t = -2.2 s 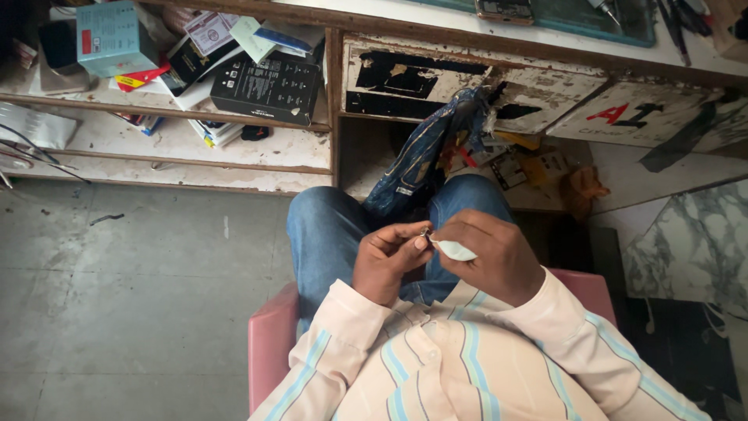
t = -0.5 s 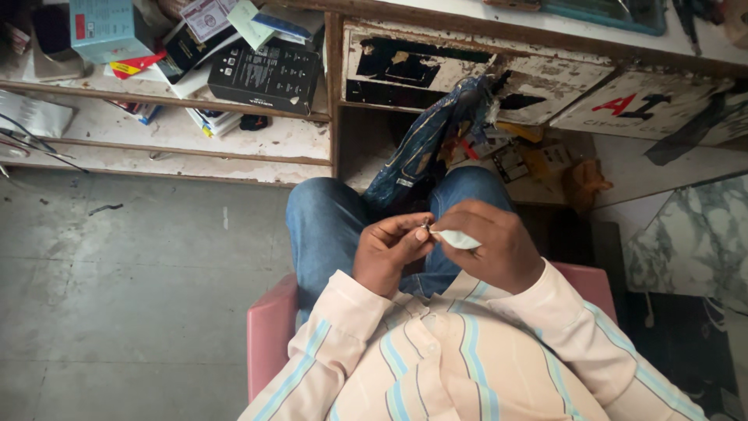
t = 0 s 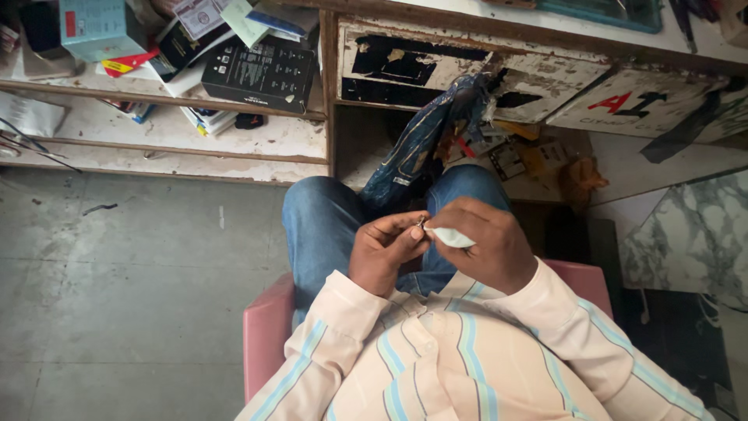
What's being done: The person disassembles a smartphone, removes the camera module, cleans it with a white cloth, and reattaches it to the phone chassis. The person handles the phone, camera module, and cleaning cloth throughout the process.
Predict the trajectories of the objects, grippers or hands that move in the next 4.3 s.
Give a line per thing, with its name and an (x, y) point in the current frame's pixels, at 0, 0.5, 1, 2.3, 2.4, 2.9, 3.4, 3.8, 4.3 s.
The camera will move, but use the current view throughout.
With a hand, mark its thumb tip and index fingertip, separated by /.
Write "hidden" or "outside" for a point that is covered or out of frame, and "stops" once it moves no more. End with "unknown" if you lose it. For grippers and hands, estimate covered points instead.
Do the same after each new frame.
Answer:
small square camera module: (422, 222) (426, 225) (426, 225) (429, 229) (429, 229) (429, 228) (432, 231) stops
white cleaning cloth: (452, 237) (459, 236) (471, 237) (464, 241) (464, 241) (477, 241) stops
right hand: (435, 236)/(434, 222) (437, 234)/(439, 222) (452, 232)/(453, 221) (440, 239)/(439, 220) (441, 240)/(440, 219) (452, 237)/(462, 231) (452, 237)/(456, 236) (453, 236)/(457, 224) (443, 243)/(444, 226)

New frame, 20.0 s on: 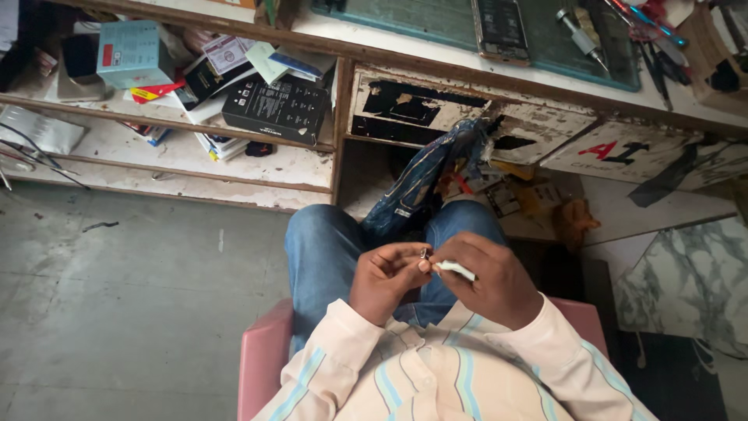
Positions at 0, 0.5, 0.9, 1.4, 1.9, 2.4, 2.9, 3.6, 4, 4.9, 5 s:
small square camera module: (424, 254) (424, 251) (422, 253) (422, 253) (423, 253) (438, 219) (431, 212) (430, 214) (472, 229) (526, 237) (526, 236)
white cleaning cloth: (456, 270) (465, 263) (468, 265) (465, 266) (544, 222) (507, 255) (537, 149) hidden hidden hidden hidden
left hand: (425, 263)/(430, 250) (419, 258)/(427, 247) (417, 260)/(425, 243) (419, 261)/(422, 246) (422, 263)/(420, 249) (438, 228)/(436, 214) (432, 220)/(430, 204) (430, 226)/(430, 206) (464, 242)/(468, 222) (545, 140)/(501, 120) (552, 87)/(494, 53)
right hand: (438, 266)/(440, 255) (445, 258)/(449, 252) (451, 260)/(451, 253) (452, 260)/(447, 254) (526, 204)/(525, 205) (490, 237)/(495, 248) (532, 146)/(529, 119) (491, 178)/(484, 153) (488, 242)/(482, 204) (535, 251)/(528, 221) (538, 249)/(532, 221)

